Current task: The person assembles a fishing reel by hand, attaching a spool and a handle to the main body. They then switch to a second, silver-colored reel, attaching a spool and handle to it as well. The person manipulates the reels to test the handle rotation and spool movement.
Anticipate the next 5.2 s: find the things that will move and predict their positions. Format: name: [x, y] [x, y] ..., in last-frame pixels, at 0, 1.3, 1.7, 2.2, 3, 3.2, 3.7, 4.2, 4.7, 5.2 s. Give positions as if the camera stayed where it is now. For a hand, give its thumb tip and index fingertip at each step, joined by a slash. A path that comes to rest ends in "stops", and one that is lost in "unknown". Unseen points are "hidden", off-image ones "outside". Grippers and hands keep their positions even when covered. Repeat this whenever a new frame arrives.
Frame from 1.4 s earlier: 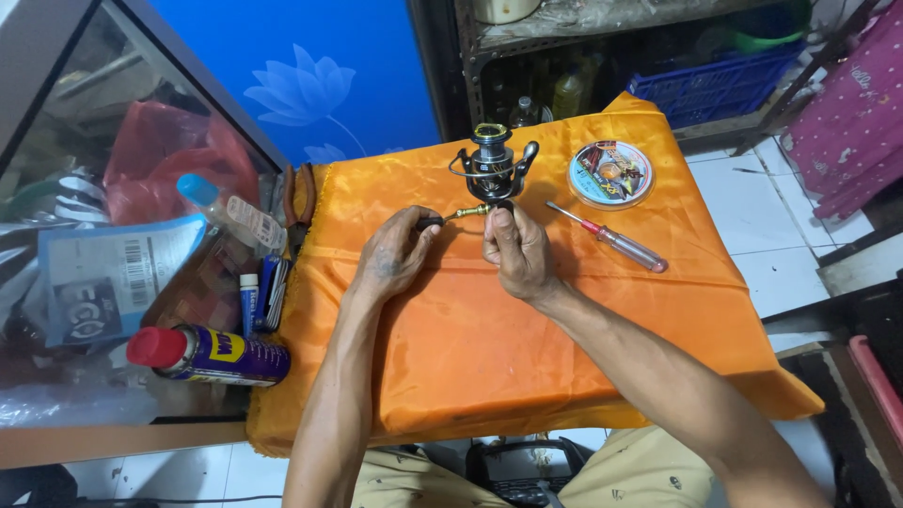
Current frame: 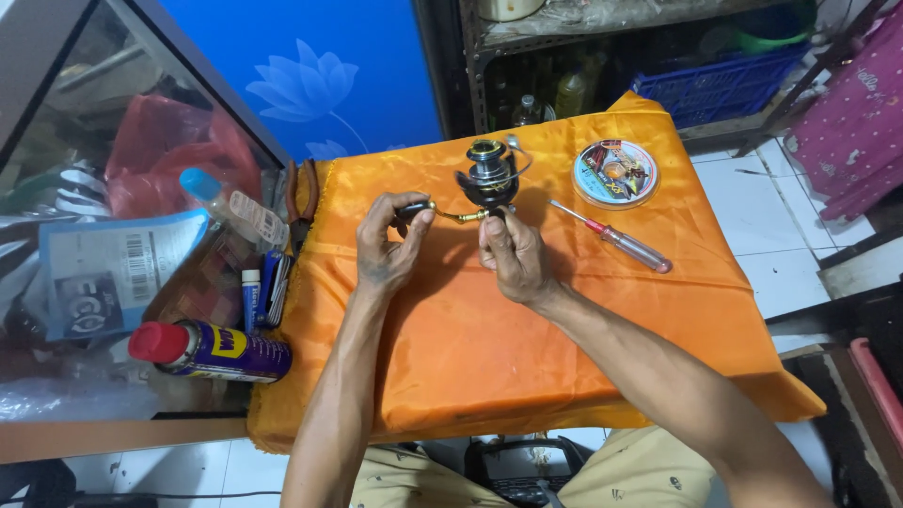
black and gold fishing reel: [488, 179] [482, 188] [481, 187] [483, 187] [483, 185] [482, 184] [483, 184] [478, 187] [454, 205] [459, 200]
left hand: [431, 209]/[426, 194] [420, 200]/[422, 183] [421, 201]/[422, 185] [424, 203]/[425, 186] [425, 204]/[426, 189] [425, 205]/[427, 190] [427, 205]/[427, 192] [417, 207]/[407, 177] [461, 219]/[472, 185] [456, 218]/[451, 218]
right hand: [493, 217]/[481, 248] [489, 225]/[477, 255] [490, 225]/[478, 255] [490, 225]/[478, 253] [490, 224]/[479, 255] [491, 224]/[478, 253] [492, 225]/[479, 253] [473, 245]/[474, 269] [447, 289]/[465, 286] [454, 285]/[468, 281]

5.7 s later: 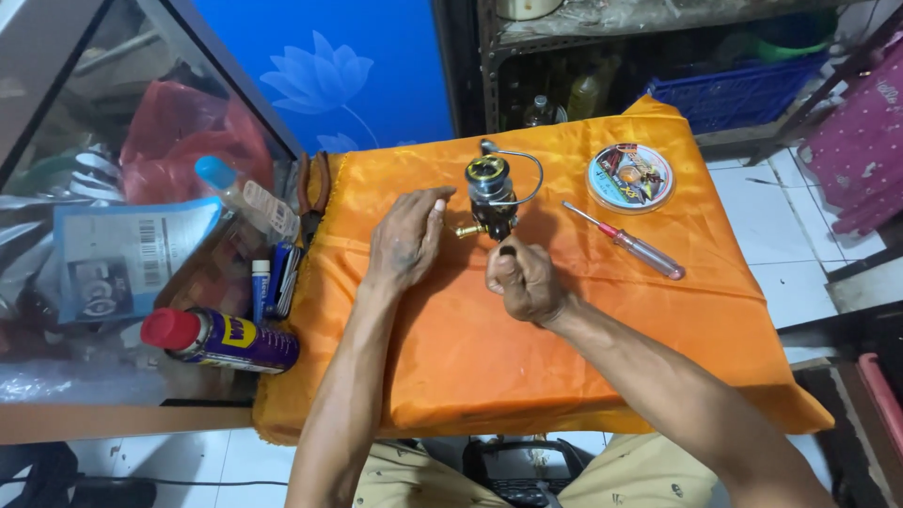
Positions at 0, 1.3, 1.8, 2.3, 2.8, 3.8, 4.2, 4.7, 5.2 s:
black and gold fishing reel: [492, 198] [493, 193] [500, 187] [492, 191] [511, 195] [452, 206] [413, 151] [412, 130] [437, 167]
red and clear screwdriver: [625, 240] [625, 240] [625, 240] [625, 240] [625, 240] [628, 227] [700, 175] [678, 143] [668, 123]
left hand: [440, 204]/[452, 195] [439, 204]/[434, 211] [432, 198]/[429, 180] [413, 194]/[417, 182] [455, 219]/[475, 216] [477, 220]/[473, 236] [442, 163]/[435, 159] [446, 128]/[429, 146] [471, 175]/[474, 160]
right hand: [502, 252]/[494, 280] [508, 237]/[491, 264] [508, 236]/[493, 263] [479, 248]/[483, 270] [453, 271]/[452, 293] [626, 235]/[622, 216] [682, 175]/[688, 163] [673, 147]/[669, 136] [666, 131]/[666, 119]

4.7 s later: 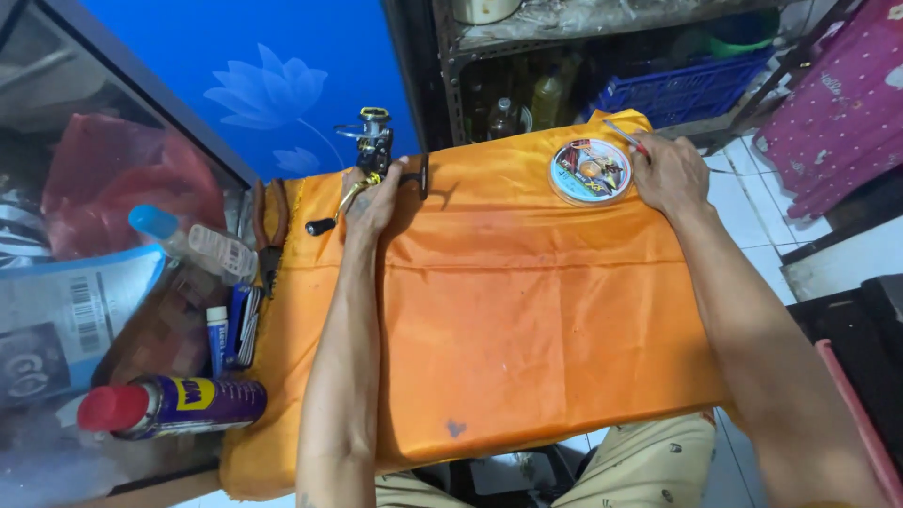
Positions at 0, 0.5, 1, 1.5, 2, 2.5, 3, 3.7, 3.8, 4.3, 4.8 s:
black and gold fishing reel: [374, 150] [403, 190] [406, 207] [415, 200] [412, 203] [411, 197] [484, 166] [493, 200] [515, 187] [509, 201] [496, 209]
red and clear screwdriver: [642, 148] [631, 130] [581, 186] [297, 300] [265, 309] stops
left hand: [410, 148]/[393, 164] [438, 198]/[440, 179] [445, 215]/[451, 206] [455, 206]/[453, 211] [453, 216]/[450, 222] [447, 208]/[450, 209] [425, 215]/[415, 190] [423, 211]/[418, 239] [444, 236]/[440, 258] [447, 255]/[451, 271] [417, 218]/[425, 237]
right hand: [638, 153]/[633, 141] [630, 137]/[629, 126] [556, 189]/[562, 155] [273, 294]/[287, 257] [274, 316]/[264, 258] [449, 244]/[436, 219] [525, 193]/[510, 188] [500, 255]/[489, 264] [509, 242]/[499, 249] [479, 285]/[482, 280] [482, 299]/[481, 291]

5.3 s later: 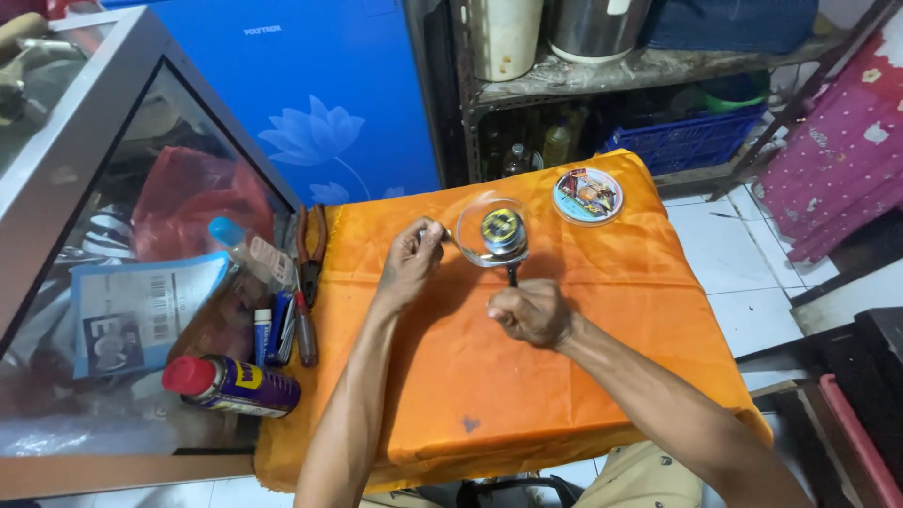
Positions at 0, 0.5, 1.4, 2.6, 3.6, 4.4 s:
black and gold fishing reel: [502, 237] [499, 238] [507, 238] [493, 247] [511, 233] [454, 217]
left hand: [437, 225]/[447, 239] [433, 220]/[444, 238] [437, 222]/[446, 255] [456, 250]/[461, 251] [449, 286]/[481, 269] [445, 228]/[465, 238]
right hand: [491, 314]/[492, 308] [496, 315]/[493, 312] [507, 291]/[504, 295] [556, 233]/[540, 243] [597, 217]/[574, 236] [511, 235]/[497, 217]

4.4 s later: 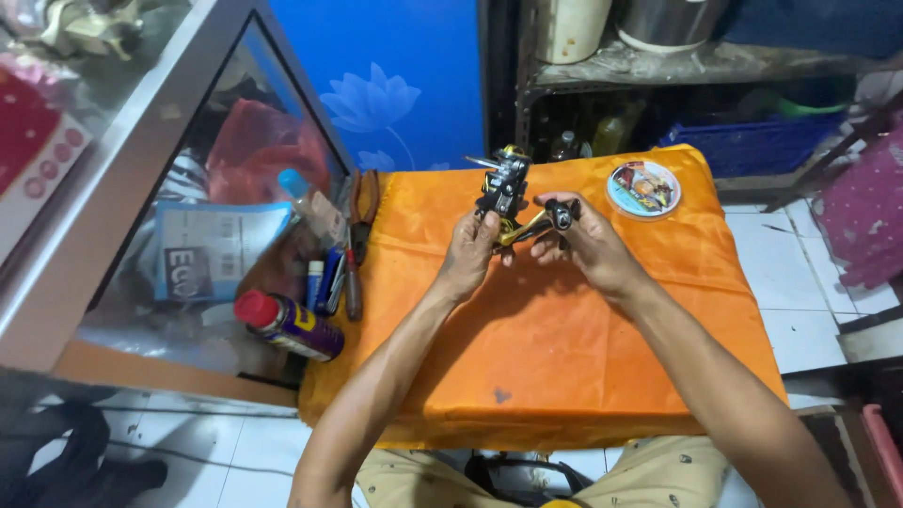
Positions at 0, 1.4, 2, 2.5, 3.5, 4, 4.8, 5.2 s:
black and gold fishing reel: [505, 195] [315, 113] [80, 44] outside outside outside hidden hidden
silver fishing reel: [96, 23] [96, 23] [69, 33] outside [224, 0] [331, 91] [555, 219] [529, 219]
left hand: [496, 204]/[513, 217] [283, 137]/[354, 125] [52, 84]/[138, 53] outside [12, 4]/[44, 65] [53, 23]/[38, 90] [578, 224]/[562, 213] [562, 240]/[522, 197]
right hand: [560, 219]/[546, 200] [462, 89]/[422, 133] [128, 34]/outside outside outside [372, 82]/[377, 97] [551, 260]/[561, 256] [542, 272]/[551, 258]

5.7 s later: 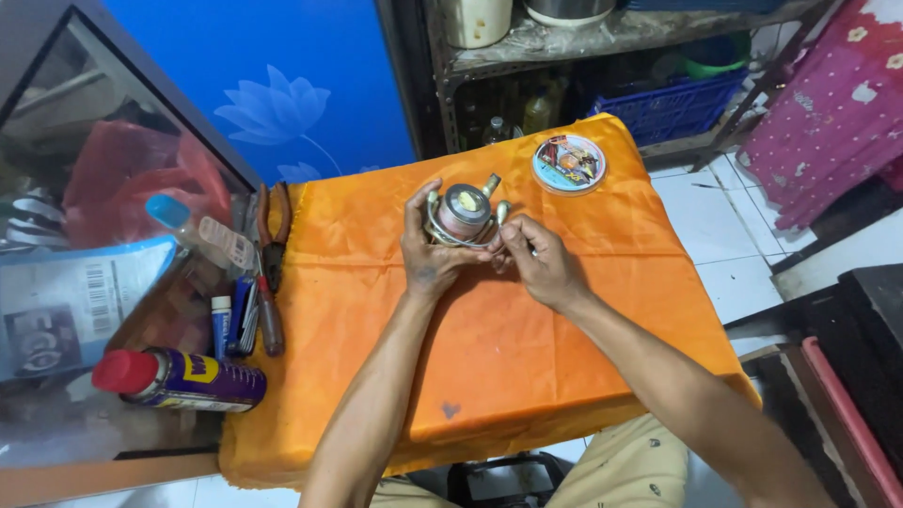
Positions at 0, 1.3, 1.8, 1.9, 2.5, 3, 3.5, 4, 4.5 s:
silver fishing reel: [464, 220] [451, 208] [459, 213] [460, 214] [446, 230] [438, 222] [445, 217] [440, 223] [440, 223]
left hand: [494, 257]/[430, 183] [394, 181]/[466, 199] [411, 183]/[478, 211] [416, 180]/[478, 214] [398, 200]/[440, 188] [365, 210]/[437, 182] [427, 204]/[457, 182] [424, 205]/[459, 186] [422, 206]/[458, 189]
right hand: [505, 225]/[494, 241] [469, 270]/[472, 245] [470, 218]/[490, 174] [472, 219]/[489, 182] [483, 217]/[475, 226] [479, 233]/[484, 224] [483, 224]/[488, 208] [471, 234]/[484, 218] [473, 228]/[473, 220]

